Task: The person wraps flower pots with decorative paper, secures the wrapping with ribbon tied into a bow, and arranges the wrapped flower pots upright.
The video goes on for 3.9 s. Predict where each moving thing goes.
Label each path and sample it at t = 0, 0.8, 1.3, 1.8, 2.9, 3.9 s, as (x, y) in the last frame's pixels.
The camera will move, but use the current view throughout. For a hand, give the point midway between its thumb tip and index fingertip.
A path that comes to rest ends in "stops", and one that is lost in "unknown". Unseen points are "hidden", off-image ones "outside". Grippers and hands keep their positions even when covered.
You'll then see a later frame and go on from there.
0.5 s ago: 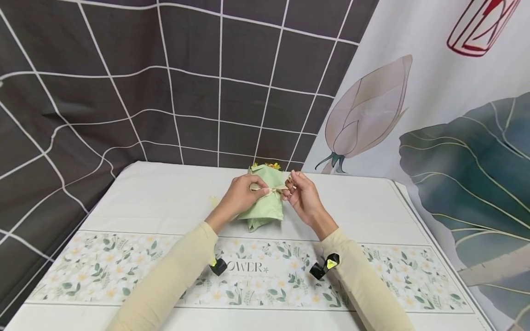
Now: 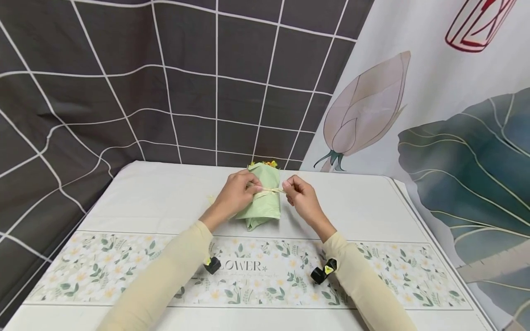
flower pot wrapped in green paper: (263, 195) (264, 196) (264, 195) (262, 195) (259, 195) (269, 176)
pale yellow ribbon: (268, 190) (276, 183) (272, 184) (270, 187) (262, 193) (267, 195)
left hand: (264, 189) (276, 187) (272, 185) (268, 186) (253, 191) (263, 182)
right hand: (288, 187) (286, 173) (275, 191) (281, 199) (285, 189) (276, 186)

